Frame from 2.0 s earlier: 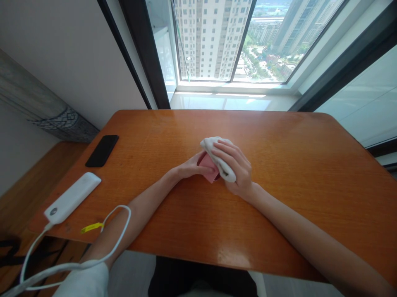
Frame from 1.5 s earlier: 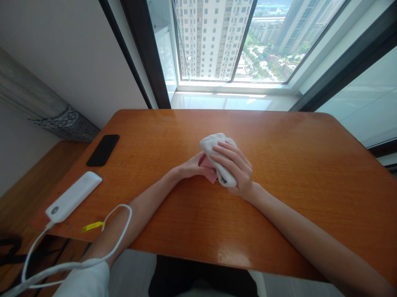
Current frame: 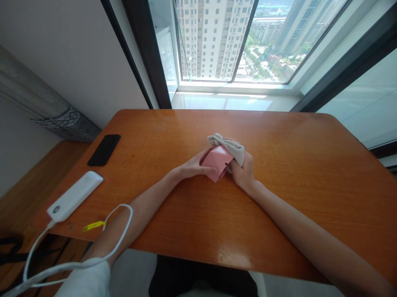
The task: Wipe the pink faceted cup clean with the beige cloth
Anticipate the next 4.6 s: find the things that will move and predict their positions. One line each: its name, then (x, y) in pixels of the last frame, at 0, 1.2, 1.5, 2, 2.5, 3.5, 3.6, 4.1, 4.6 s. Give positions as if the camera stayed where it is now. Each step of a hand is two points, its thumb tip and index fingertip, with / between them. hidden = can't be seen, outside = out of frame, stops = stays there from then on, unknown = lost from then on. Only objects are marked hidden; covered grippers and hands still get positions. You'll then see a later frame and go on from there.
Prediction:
pink faceted cup: (216, 163) (213, 166) (210, 167) (212, 165) (217, 161) (210, 166) (209, 166) (214, 164) (216, 164)
beige cloth: (228, 148) (223, 153) (219, 158) (222, 153) (228, 147) (222, 156) (219, 158) (224, 149) (224, 149)
right hand: (227, 158)/(222, 142) (226, 164)/(219, 149) (224, 168)/(216, 153) (225, 163)/(219, 147) (228, 156)/(222, 141) (226, 169)/(217, 153) (224, 172)/(215, 157) (227, 162)/(220, 145) (223, 161)/(222, 144)

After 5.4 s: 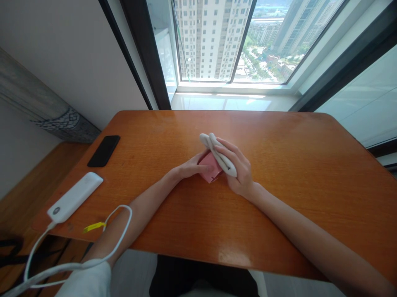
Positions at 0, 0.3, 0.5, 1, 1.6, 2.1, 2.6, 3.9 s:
pink faceted cup: (210, 167) (215, 163) (206, 171) (206, 168) (210, 169) (209, 176) (216, 163) (213, 164)
beige cloth: (218, 154) (224, 148) (214, 163) (215, 160) (219, 158) (215, 164) (244, 140) (229, 151)
right hand: (225, 165)/(216, 146) (227, 161)/(221, 141) (219, 181)/(208, 164) (223, 174)/(213, 157) (227, 168)/(219, 149) (226, 174)/(216, 153) (251, 141)/(253, 142) (231, 156)/(221, 146)

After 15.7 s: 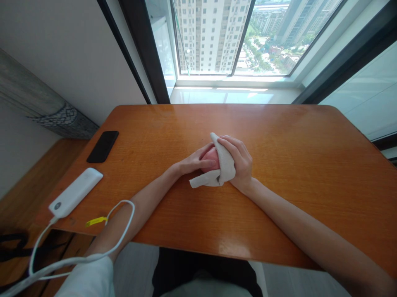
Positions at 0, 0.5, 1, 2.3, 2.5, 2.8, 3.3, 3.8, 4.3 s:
pink faceted cup: (211, 160) (208, 161) (206, 162) (213, 158) (214, 162) (210, 164) (212, 160) (217, 155) (213, 158)
beige cloth: (221, 165) (214, 168) (214, 172) (223, 167) (225, 165) (221, 163) (224, 165) (226, 167) (226, 168)
right hand: (219, 156)/(218, 140) (218, 153)/(219, 135) (212, 166)/(209, 149) (217, 156)/(218, 140) (219, 158)/(220, 144) (214, 162)/(214, 148) (215, 159)/(218, 142) (219, 150)/(218, 139) (217, 155)/(218, 140)

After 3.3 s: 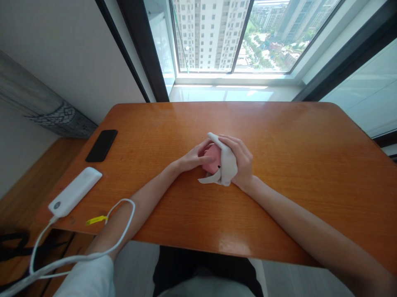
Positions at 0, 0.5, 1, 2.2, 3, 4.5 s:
pink faceted cup: (212, 158) (217, 153) (213, 156) (214, 150) (204, 143) (210, 143)
beige cloth: (225, 163) (226, 165) (226, 167) (224, 166) (215, 168) (240, 164)
left hand: (215, 159)/(221, 144) (217, 157)/(222, 141) (216, 160)/(221, 144) (216, 152)/(221, 142) (194, 129)/(207, 133) (217, 153)/(213, 132)
right hand: (215, 157)/(218, 140) (219, 149)/(218, 137) (217, 154)/(218, 138) (218, 149)/(217, 136) (214, 153)/(220, 127) (224, 147)/(211, 149)

